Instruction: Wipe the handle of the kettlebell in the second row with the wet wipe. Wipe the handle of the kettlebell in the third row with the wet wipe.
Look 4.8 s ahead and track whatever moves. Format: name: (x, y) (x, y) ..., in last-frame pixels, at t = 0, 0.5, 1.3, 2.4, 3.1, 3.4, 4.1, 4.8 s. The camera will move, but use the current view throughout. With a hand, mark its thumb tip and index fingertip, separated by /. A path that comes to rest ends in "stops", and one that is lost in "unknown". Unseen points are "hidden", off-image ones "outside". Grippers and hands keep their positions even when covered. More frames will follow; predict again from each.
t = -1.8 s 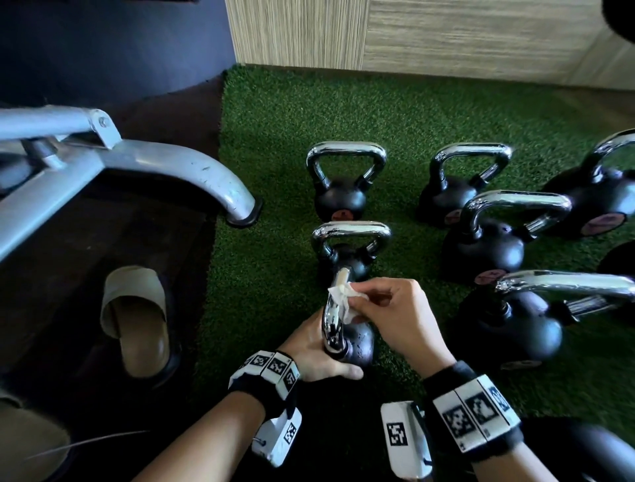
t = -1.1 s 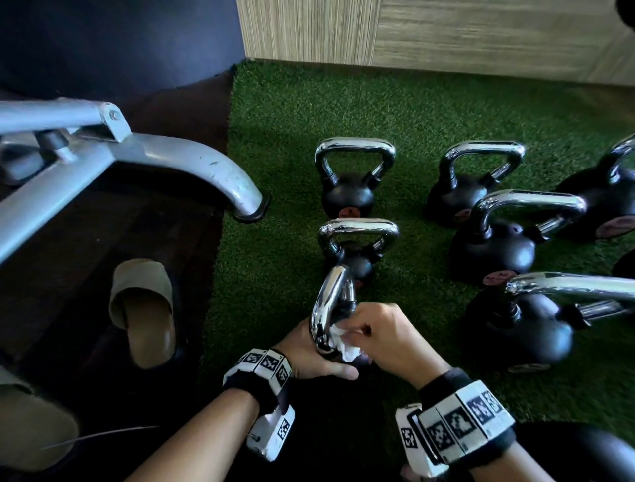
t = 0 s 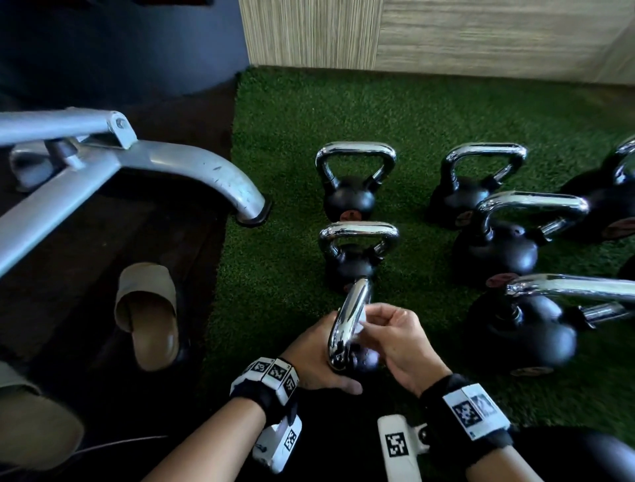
white wet wipe: (360, 320) (371, 296) (391, 304) (412, 341) (402, 207) (385, 207) (359, 225) (400, 243)
small black kettlebell with chrome handle: (354, 338) (354, 337) (358, 342) (365, 352) (362, 342) stops
left hand: (360, 388)/(355, 326) (361, 391)/(353, 321) (350, 394)/(352, 318) (333, 357)/(346, 322) (317, 275)/(310, 248) (342, 275)/(327, 244) (356, 270)/(344, 252) (354, 269)/(346, 251)
right hand: (352, 330)/(354, 318) (367, 299)/(375, 305) (396, 306)/(395, 300) (406, 357)/(395, 338) (402, 218)/(387, 204) (386, 211)/(379, 201) (368, 226)/(359, 222) (403, 239)/(391, 235)

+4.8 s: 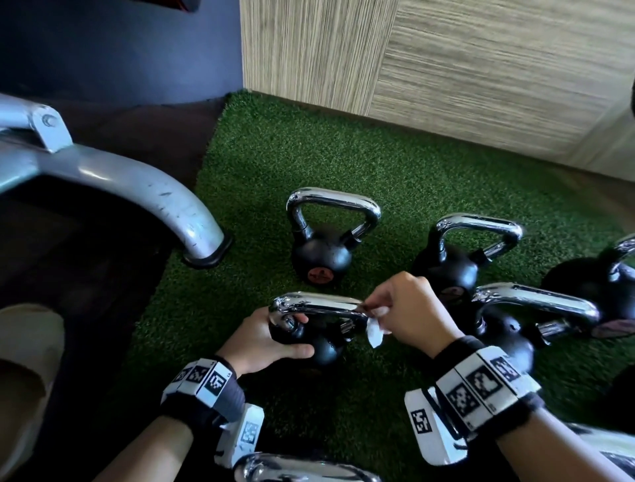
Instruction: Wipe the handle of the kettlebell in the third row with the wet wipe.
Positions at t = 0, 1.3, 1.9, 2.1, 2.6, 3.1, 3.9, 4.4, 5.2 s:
white wet wipe: (374, 327) (307, 277) (333, 297) (311, 294) (291, 302) (264, 337) (290, 306) (297, 284) (303, 355)
small black kettlebell with chrome handle: (316, 329) (318, 342) (328, 335) (328, 334) (326, 336) (320, 333) (311, 323) (312, 325) (316, 325)
left hand: (312, 354)/(306, 325) (304, 257)/(318, 256) (330, 305)/(336, 309) (309, 299)/(322, 298) (284, 314)/(288, 294) (282, 334)/(272, 320) (291, 300)/(290, 287) (298, 281)/(297, 265) (301, 353)/(302, 338)
right hand: (378, 322)/(364, 315) (309, 272)/(322, 246) (347, 363)/(349, 346) (322, 356)/(333, 329) (328, 355)/(337, 334) (329, 355)/(334, 328) (305, 339)/(304, 320) (303, 335)/(304, 321) (306, 340)/(307, 331)

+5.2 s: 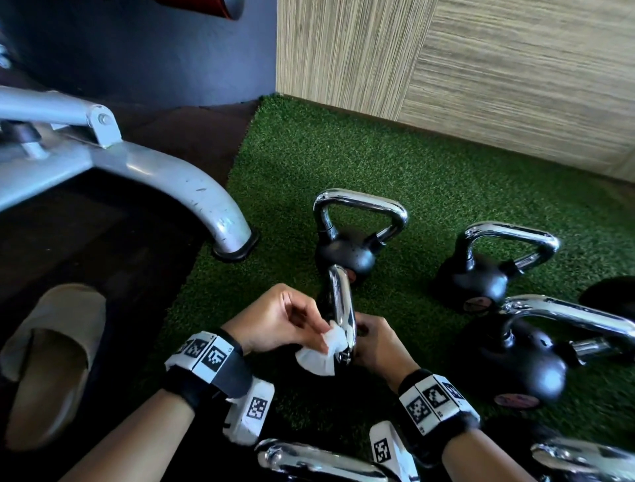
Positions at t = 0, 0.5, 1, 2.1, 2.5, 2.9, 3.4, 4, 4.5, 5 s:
white wet wipe: (323, 351) (320, 363) (298, 271) (360, 280) (332, 291) (338, 270) (335, 273) (318, 303) (312, 331) (327, 342)
small black kettlebell with chrome handle: (337, 324) (340, 325) (333, 318) (335, 322) (320, 314) (319, 314) (318, 314) (315, 307) (301, 298) (314, 315)
left hand: (322, 350)/(324, 334) (324, 360)/(328, 350) (293, 266)/(291, 251) (349, 387)/(314, 285) (320, 354)/(327, 309) (319, 357)/(329, 306) (320, 357)/(327, 311) (322, 345)/(325, 297) (319, 343)/(318, 323) (323, 363)/(334, 305)
right hand: (327, 338)/(328, 329) (326, 336)/(332, 335) (355, 270)/(355, 248) (361, 283)/(363, 270) (331, 288)/(337, 279) (336, 273)/(333, 263) (340, 269)/(334, 255) (322, 298)/(320, 290) (311, 326)/(310, 316) (313, 329)/(304, 328)

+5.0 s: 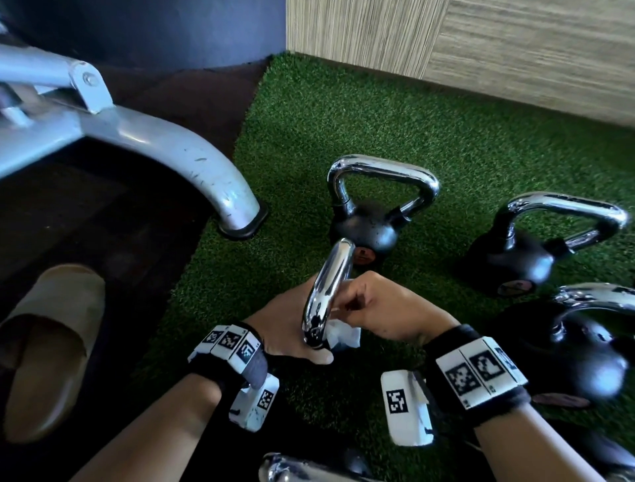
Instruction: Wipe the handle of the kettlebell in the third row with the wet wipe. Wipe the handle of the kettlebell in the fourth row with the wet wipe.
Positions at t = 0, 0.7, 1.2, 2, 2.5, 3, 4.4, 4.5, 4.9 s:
white wet wipe: (343, 334) (337, 314) (344, 293) (349, 338) (348, 372) (441, 338) (415, 153) (409, 158) (394, 169)
small black kettlebell with chrome handle: (328, 304) (330, 301) (334, 308) (329, 309) (337, 296) (360, 314) (364, 283) stops
left hand: (338, 354)/(351, 291) (333, 352)/(344, 305) (339, 359)/(344, 302) (318, 370)/(345, 295) (340, 302)/(344, 287) (343, 312)/(331, 287) (364, 222)/(355, 218) (364, 219)/(358, 211) (364, 215)/(355, 220)
right hand: (327, 318)/(317, 317) (333, 303)/(326, 291) (343, 273)/(349, 272) (353, 312)/(352, 305) (298, 344)/(322, 340) (416, 308)/(411, 297) (421, 149)/(426, 133) (417, 152)/(416, 141) (397, 166)/(387, 167)

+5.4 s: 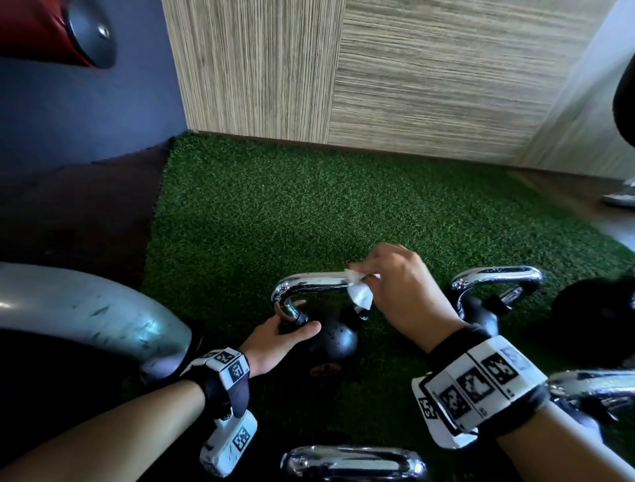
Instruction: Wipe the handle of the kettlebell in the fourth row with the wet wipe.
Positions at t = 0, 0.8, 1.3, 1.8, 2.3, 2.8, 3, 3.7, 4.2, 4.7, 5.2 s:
white wet wipe: (359, 289) (385, 299) (377, 313) (353, 267) (316, 264) (331, 283) (317, 284) (284, 319) (306, 282) (318, 269) (332, 255)
small black kettlebell with chrome handle: (325, 323) (327, 322) (327, 322) (336, 329) (336, 329) (338, 320) (337, 321) (331, 322) (333, 310) stops
left hand: (321, 324)/(308, 328) (318, 326)/(312, 318) (320, 327)/(298, 331) (335, 290)/(343, 251) (301, 264)/(324, 245) (326, 278)/(333, 275) (311, 282)/(322, 278) (284, 323)/(281, 311) (307, 282)/(299, 278) (325, 280)/(326, 274) (326, 260)/(330, 255)
right hand: (367, 278)/(356, 282) (379, 298)/(375, 302) (376, 315)/(376, 322) (362, 267)/(363, 263) (379, 280)/(383, 270) (342, 327)/(348, 310) (343, 328)/(347, 308) (348, 330)/(348, 310) (358, 373)/(354, 356) (325, 341)/(328, 318) (328, 341)/(328, 316)

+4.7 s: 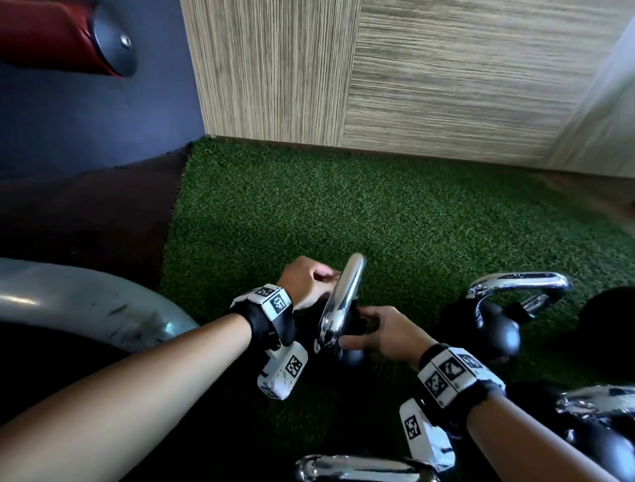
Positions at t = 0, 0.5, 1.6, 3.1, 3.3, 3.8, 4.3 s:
white wet wipe: (331, 273) (346, 258) (312, 337) (372, 261) (373, 291) (361, 289) (360, 264)
left hand: (338, 284)/(339, 278) (340, 264)/(344, 259) (311, 351)/(318, 333) (309, 283)/(318, 256) (306, 363)/(333, 301) (352, 363)/(342, 305) (350, 364)/(337, 310)
right hand: (338, 346)/(340, 323) (340, 347)/(340, 320) (343, 343)/(343, 321) (375, 262)/(382, 247) (370, 290)/(379, 279) (357, 288)/(363, 287) (362, 269)/(366, 256)

